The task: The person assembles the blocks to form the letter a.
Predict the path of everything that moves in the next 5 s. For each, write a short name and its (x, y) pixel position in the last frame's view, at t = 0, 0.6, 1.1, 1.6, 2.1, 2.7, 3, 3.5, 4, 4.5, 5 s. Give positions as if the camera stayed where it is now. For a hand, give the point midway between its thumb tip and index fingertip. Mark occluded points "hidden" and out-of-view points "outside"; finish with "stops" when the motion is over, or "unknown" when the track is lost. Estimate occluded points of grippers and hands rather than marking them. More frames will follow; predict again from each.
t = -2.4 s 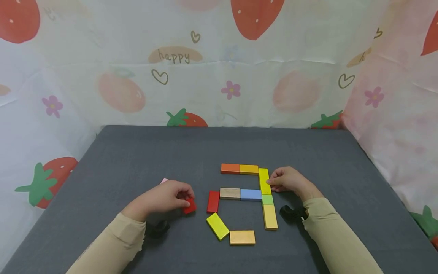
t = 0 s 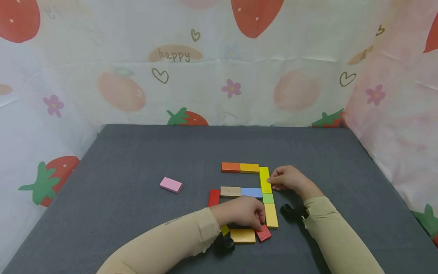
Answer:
left hand: (257, 220) (258, 223) (259, 224) (259, 223) (249, 226) (249, 226) (238, 211) (200, 180) (179, 178) (175, 183) (176, 184)

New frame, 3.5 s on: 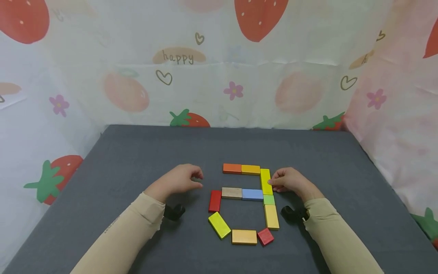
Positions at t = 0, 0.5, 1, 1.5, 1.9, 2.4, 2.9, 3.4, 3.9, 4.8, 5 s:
pink rectangular block: (175, 185) (177, 186) (175, 187) (176, 188) (185, 187) (219, 191) (258, 203) (280, 223) (286, 233) (288, 239) (288, 240)
left hand: (202, 181) (181, 179) (177, 183) (178, 184) (188, 181) (221, 184) (253, 194) (273, 211) (278, 222) (273, 226) (272, 227)

